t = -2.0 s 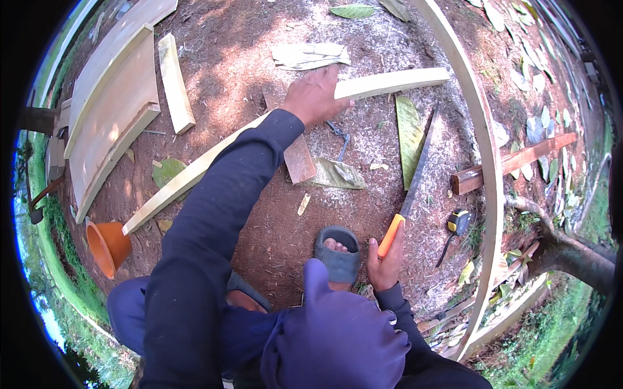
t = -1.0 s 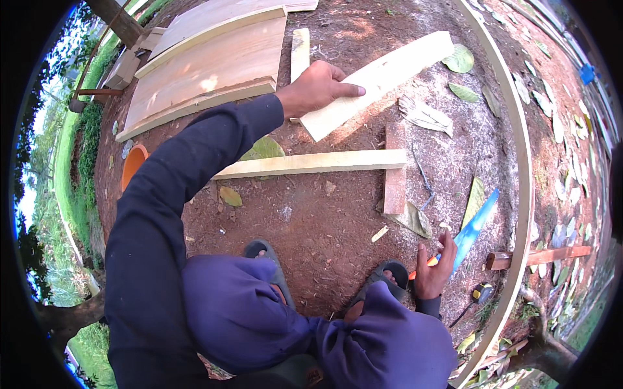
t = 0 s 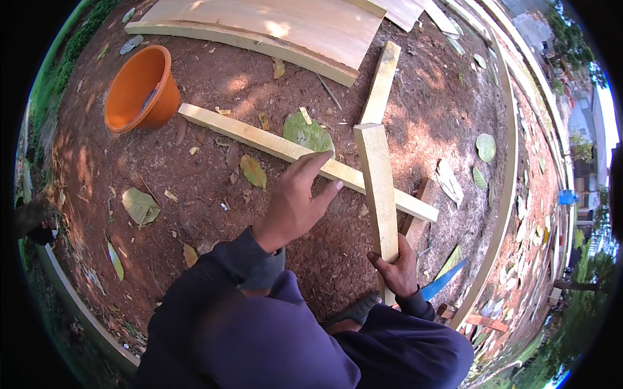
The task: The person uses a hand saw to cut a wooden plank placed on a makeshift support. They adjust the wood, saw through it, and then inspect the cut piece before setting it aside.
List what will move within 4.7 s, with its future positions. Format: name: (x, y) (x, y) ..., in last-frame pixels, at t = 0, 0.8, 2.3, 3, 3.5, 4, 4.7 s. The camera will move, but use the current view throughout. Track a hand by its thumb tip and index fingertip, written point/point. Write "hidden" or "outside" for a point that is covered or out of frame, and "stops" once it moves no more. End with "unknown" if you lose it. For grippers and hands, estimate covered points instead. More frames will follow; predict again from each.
short pale cut wood piece: (381, 199) (371, 219) (326, 82) (348, 29) (349, 38) (347, 36) (355, 27)
left hand: (345, 185)/(334, 153) (274, 144)/(280, 134) (343, 85)/(332, 78) (364, 29)/(349, 24) (360, 36)/(351, 32) (356, 38)/(345, 31) (362, 31)/(353, 33)
right hand: (370, 257)/(385, 238) (359, 274)/(371, 254) (375, 210)/(396, 188) (368, 215)/(389, 209) (367, 216)/(386, 209) (363, 214)/(384, 208) (365, 210)/(385, 208)

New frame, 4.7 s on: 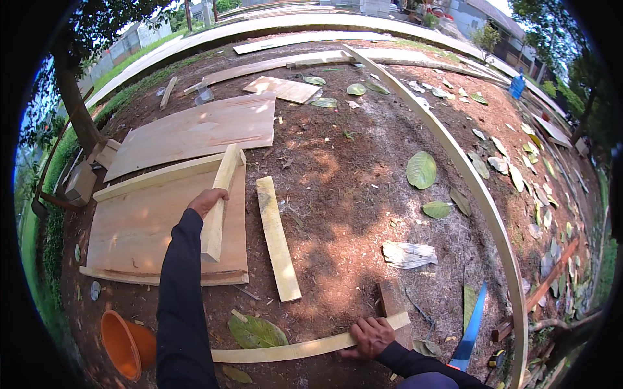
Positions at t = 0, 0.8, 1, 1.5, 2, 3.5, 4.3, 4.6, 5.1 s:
short pale cut wood piece: (220, 196) (299, 313) (302, 324) (255, 316) (344, 337) (361, 345) (359, 343) (373, 346) (360, 344)
long pale wooden plank: (282, 353) (282, 353) (296, 348) (292, 373) (333, 383) stops
left hand: (226, 197)/(225, 202) (300, 334)/(279, 308) (302, 344)/(281, 317) (256, 335)/(238, 304) (308, 368)/(297, 343) (308, 366)/(310, 343) (309, 366)/(305, 340) unknown
right hand: (341, 351)/(358, 335) (381, 341)/(393, 317) (396, 321)/(401, 301) (409, 338)/(407, 329) (421, 347)/(425, 337) (397, 346)/(401, 335) stops

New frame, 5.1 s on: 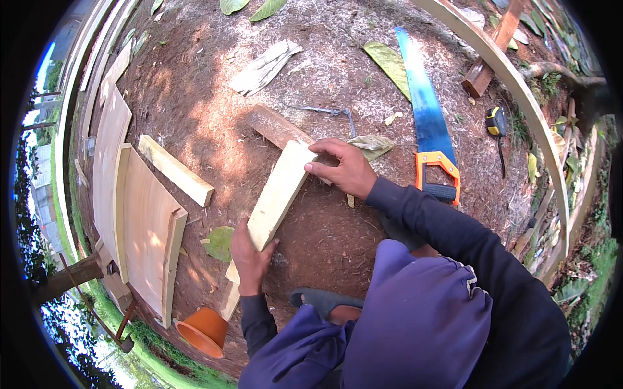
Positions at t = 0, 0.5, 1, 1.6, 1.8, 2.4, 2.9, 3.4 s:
short pale cut wood piece: (279, 194) (280, 194) (266, 215) (263, 230) (264, 224) (266, 222) (263, 232) (263, 232)
left hand: (273, 242)/(245, 218) (280, 236)/(244, 208) (226, 255)/(211, 246) (261, 270)/(224, 260) (258, 264)/(221, 256) (260, 263)/(227, 255) (264, 281)/(238, 290) (288, 257)/(289, 249)
right hand: (309, 168)/(313, 151) (312, 170)/(315, 149) (328, 186)/(325, 157) (309, 179)/(263, 166) (309, 170)/(278, 161) (314, 168)/(284, 159) (295, 197)/(280, 167) (274, 204)/(294, 172)

